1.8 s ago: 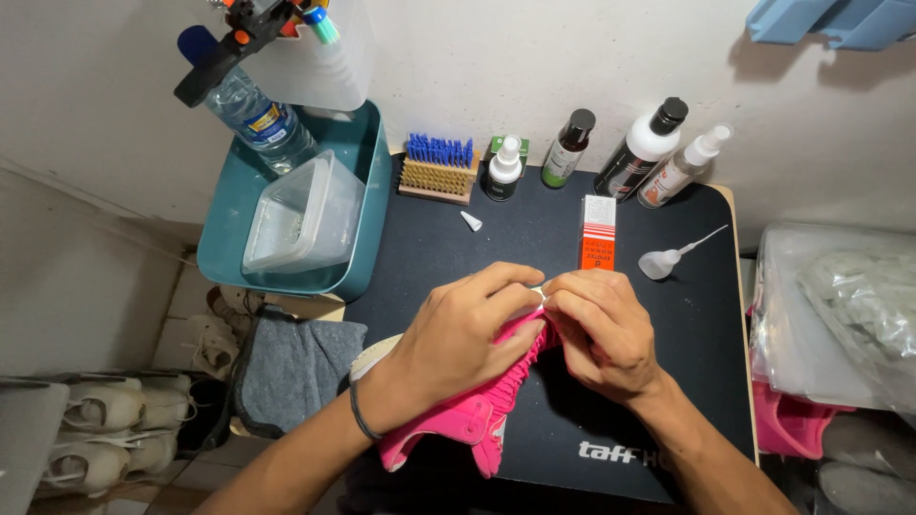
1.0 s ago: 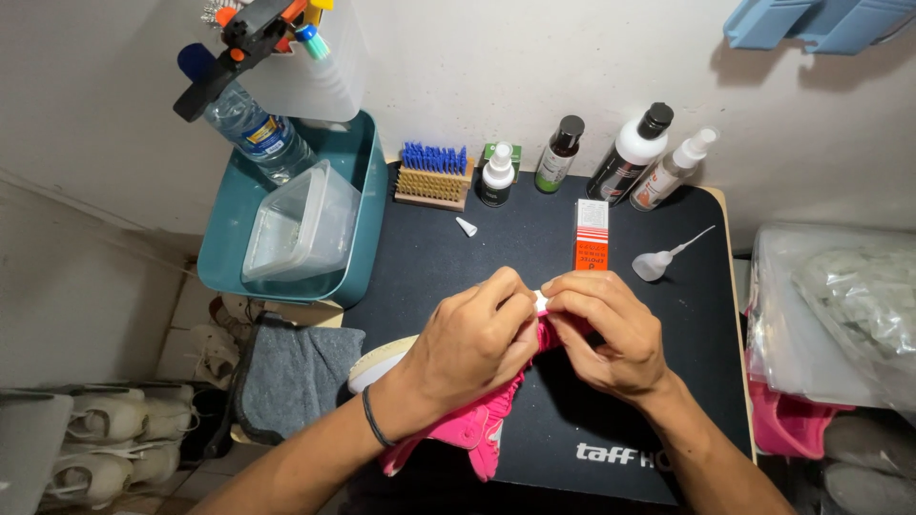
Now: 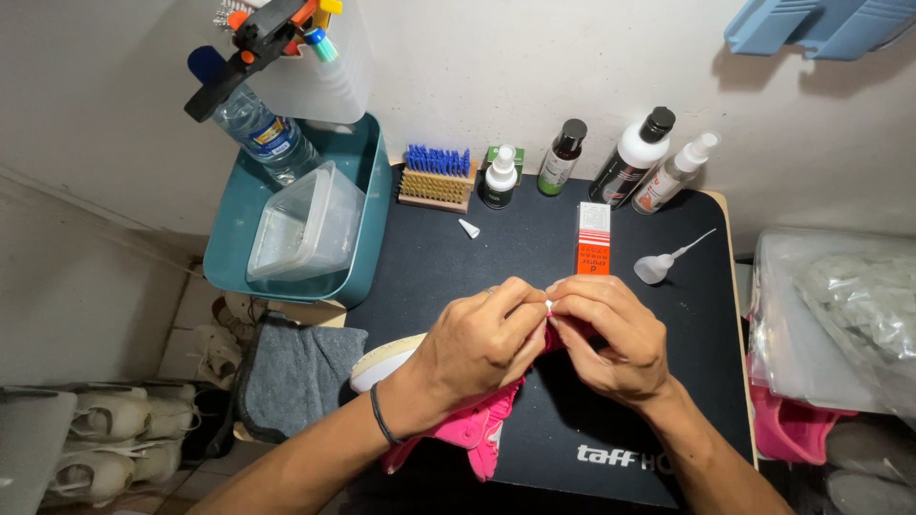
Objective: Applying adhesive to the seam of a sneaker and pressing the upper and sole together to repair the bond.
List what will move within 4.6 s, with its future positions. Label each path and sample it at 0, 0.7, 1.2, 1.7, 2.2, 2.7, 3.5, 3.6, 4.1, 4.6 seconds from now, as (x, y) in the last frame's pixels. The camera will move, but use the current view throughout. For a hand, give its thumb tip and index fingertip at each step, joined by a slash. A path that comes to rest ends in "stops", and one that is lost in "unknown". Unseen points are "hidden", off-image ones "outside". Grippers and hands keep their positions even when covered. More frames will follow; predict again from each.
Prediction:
left hand: (541, 317)/(538, 320) (539, 315)/(537, 319) (531, 321)/(539, 312) (533, 323)/(547, 312) (534, 319)/(547, 312) (536, 319)/(546, 309) (527, 326)/(537, 316) (527, 325)/(536, 315) (523, 326)/(527, 312) (531, 323)/(530, 319)

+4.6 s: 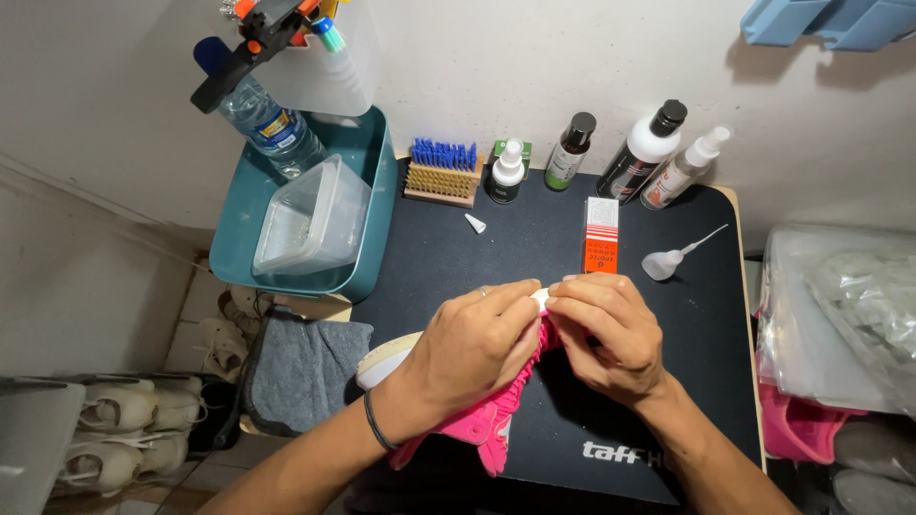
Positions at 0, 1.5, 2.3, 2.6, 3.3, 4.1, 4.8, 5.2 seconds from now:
pink sneaker with white sole: (487, 372) (484, 367) (484, 367) (483, 367) (481, 364) (484, 349) (481, 342) (479, 342)
left hand: (540, 319)/(539, 315) (546, 314)/(548, 313) (550, 314)/(553, 307) (549, 315)/(554, 309) (536, 329)/(540, 288) (535, 286)/(533, 285) (516, 269)/(521, 280) (506, 268)/(516, 290)
right hand: (549, 309)/(546, 303) (551, 310)/(548, 304) (551, 310)/(549, 309) (550, 310)/(552, 309) (549, 314)/(553, 309) (542, 310)/(573, 257) (536, 312)/(551, 303) (534, 313)/(552, 302)

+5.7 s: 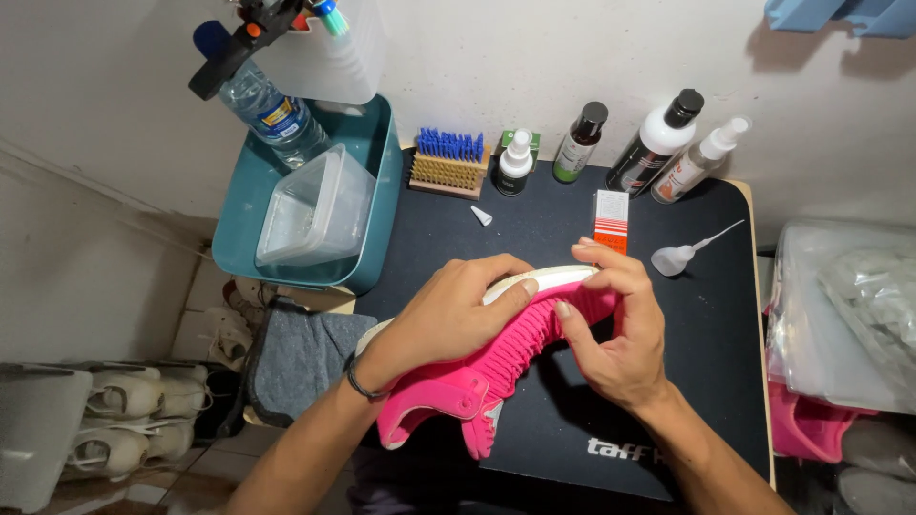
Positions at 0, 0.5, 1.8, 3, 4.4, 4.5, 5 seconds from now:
pink sneaker with white sole: (487, 351) (489, 354) (520, 349) (516, 348) (511, 354) stops
left hand: (531, 281)/(535, 277) (535, 296)/(535, 284) (584, 296)/(574, 251) (545, 264)/(581, 266) (545, 260)/(582, 257) (542, 259)/(578, 257) (538, 291)/(555, 260)
right hand: (558, 300)/(583, 287) (571, 295)/(577, 280) (556, 294)/(572, 290) (565, 290)/(589, 305) (565, 288)/(578, 304) stops

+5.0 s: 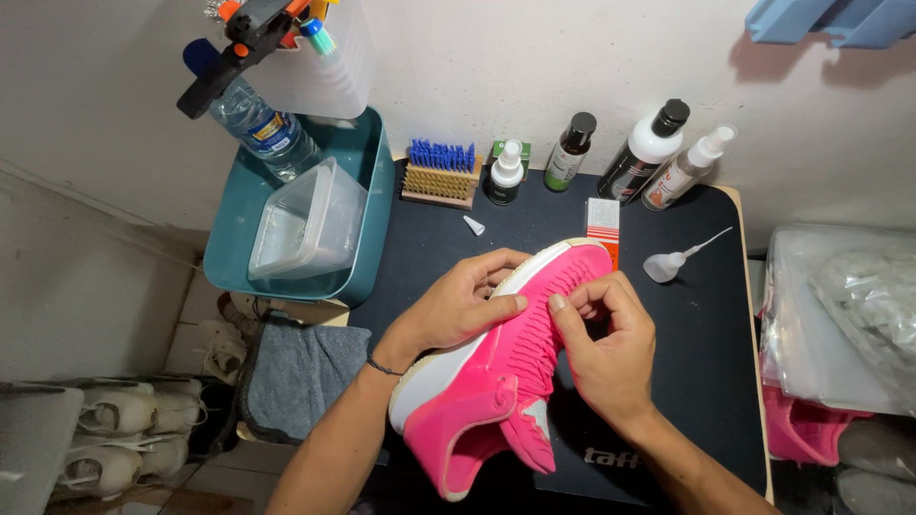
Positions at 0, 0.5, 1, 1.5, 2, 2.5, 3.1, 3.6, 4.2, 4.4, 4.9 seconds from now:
pink sneaker with white sole: (501, 360) (501, 361) (499, 361) (503, 365) (503, 363) (502, 357) (504, 336) (505, 335) (501, 330) (499, 329) (526, 340)
left hand: (530, 300)/(546, 269) (528, 299)/(551, 275) (546, 291)/(563, 284) (559, 299)/(567, 287) (550, 294)/(564, 282) (549, 293)/(561, 288) (528, 269)/(545, 265) (516, 249)/(544, 256) (536, 245)/(521, 228) (522, 240)/(511, 221) (535, 246)/(514, 233)
right hand: (552, 294)/(568, 311) (562, 297)/(554, 275) (560, 298)/(559, 287) (572, 297)/(568, 285) (573, 294)/(567, 288) (574, 290)/(575, 270) (623, 267)/(617, 233) (574, 286)/(582, 228) (579, 288)/(558, 251) (552, 309)/(544, 259) (571, 282)/(550, 264)

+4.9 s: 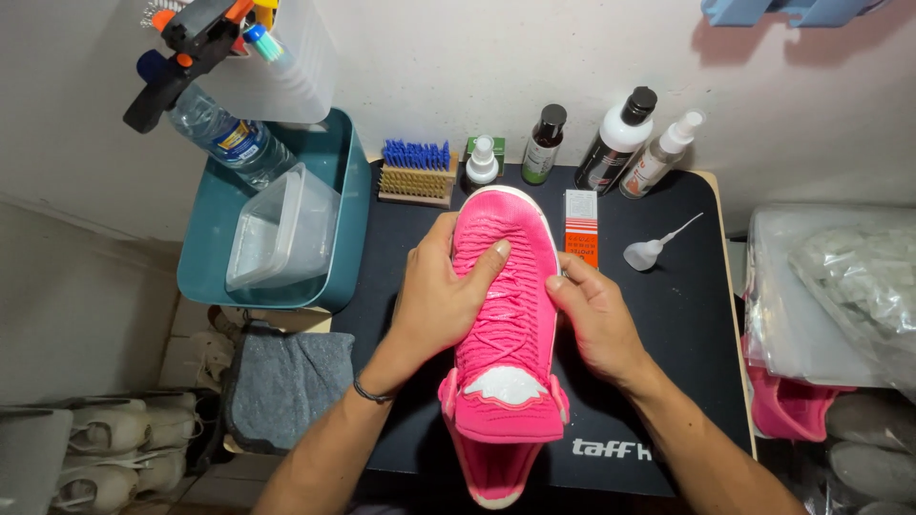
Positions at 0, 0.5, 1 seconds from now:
right hand: (546, 276)/(525, 259) (534, 279)/(518, 257) (527, 293)/(523, 252)

